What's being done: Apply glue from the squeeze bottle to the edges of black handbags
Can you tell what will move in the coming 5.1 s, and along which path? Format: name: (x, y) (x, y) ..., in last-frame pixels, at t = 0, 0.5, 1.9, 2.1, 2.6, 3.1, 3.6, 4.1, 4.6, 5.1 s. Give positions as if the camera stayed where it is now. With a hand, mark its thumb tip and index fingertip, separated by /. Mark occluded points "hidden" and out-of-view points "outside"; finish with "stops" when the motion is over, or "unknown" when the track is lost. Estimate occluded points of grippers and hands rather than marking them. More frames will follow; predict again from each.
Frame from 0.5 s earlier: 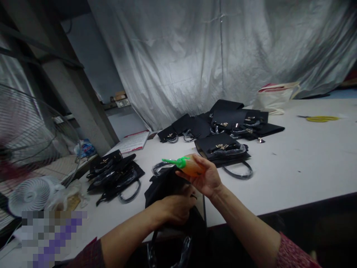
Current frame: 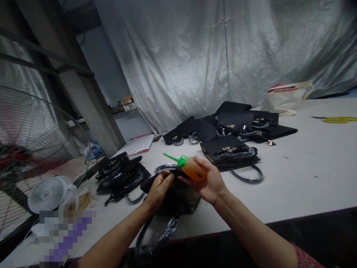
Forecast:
glue squeeze bottle with green nozzle: (193, 170) (172, 175) (271, 210) (290, 224) (325, 249) (298, 235) (273, 213) (269, 209) (271, 207) (273, 210)
black handbag with open sides: (173, 194) hidden (168, 182) (169, 186) (179, 214) (188, 225) (189, 232) stops
right hand: (195, 157)/(193, 157) (178, 162)/(175, 163) (272, 200)/(263, 190) (294, 213)/(281, 203) (328, 234)/(309, 222) (287, 223)/(294, 217) (263, 204)/(272, 201) (260, 202)/(268, 198) (260, 199)/(268, 196) (263, 203)/(271, 199)

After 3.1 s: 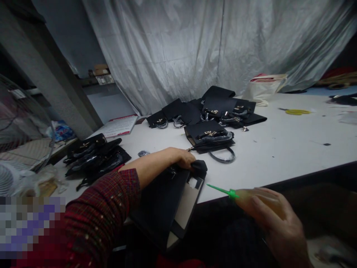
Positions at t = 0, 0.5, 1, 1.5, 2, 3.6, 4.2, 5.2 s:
glue squeeze bottle with green nozzle: (255, 203) (240, 187) (237, 184) (239, 182) (240, 185) (237, 204) (238, 214) (239, 233)
right hand: (249, 194)/(254, 189) (233, 181)/(240, 177) (231, 179)/(237, 175) (232, 176)/(238, 174) (234, 180)/(240, 176) (231, 199)/(234, 191) (231, 210)/(236, 200) (228, 226)/(233, 214)

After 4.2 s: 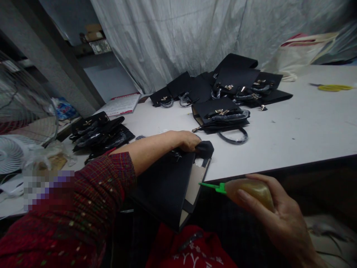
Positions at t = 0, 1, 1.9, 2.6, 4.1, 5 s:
glue squeeze bottle with green nozzle: (248, 194) (247, 211) (245, 215) (240, 210) (235, 179) (234, 187)
black handbag with open sides: (172, 182) (173, 183) (172, 183) (164, 179) (170, 157) (171, 156)
left hand: (197, 155)/(197, 152) (199, 154)/(198, 152) (198, 155)/(197, 152) (191, 147)/(192, 145) (176, 151)/(179, 132) (178, 153)/(179, 132)
right hand: (241, 190)/(246, 181) (237, 205)/(241, 193) (236, 212)/(241, 199) (233, 204)/(234, 194) (229, 176)/(235, 170) (228, 183)/(234, 177)

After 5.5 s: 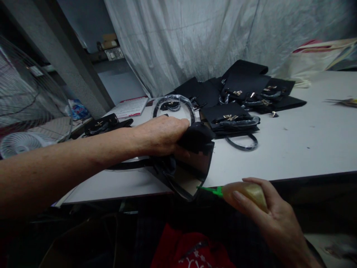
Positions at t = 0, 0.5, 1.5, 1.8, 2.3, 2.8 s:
glue squeeze bottle with green nozzle: (244, 196) (245, 203) (244, 205) (251, 208) (248, 205) (245, 208)
black handbag with open sides: (182, 160) (182, 162) (153, 197) (155, 203) (157, 203) (155, 206)
left hand: (188, 156)/(185, 136) (188, 159)/(183, 138) (174, 183)/(175, 168) (174, 186)/(171, 174) (171, 182)/(169, 176) (163, 183)/(164, 179)
right hand: (237, 189)/(243, 181) (237, 195)/(240, 189) (236, 198)/(240, 191) (241, 198)/(247, 191) (241, 199)/(247, 191) (239, 200)/(240, 195)

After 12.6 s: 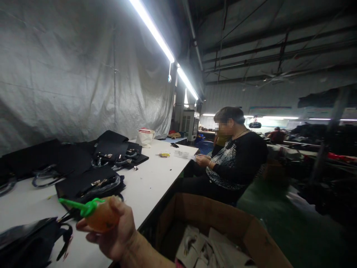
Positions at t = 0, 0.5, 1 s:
glue squeeze bottle with green nozzle: (102, 216) (98, 230) (80, 230)
right hand: (111, 203)/(87, 208) (100, 212)/(84, 226) (80, 212)/(73, 218)

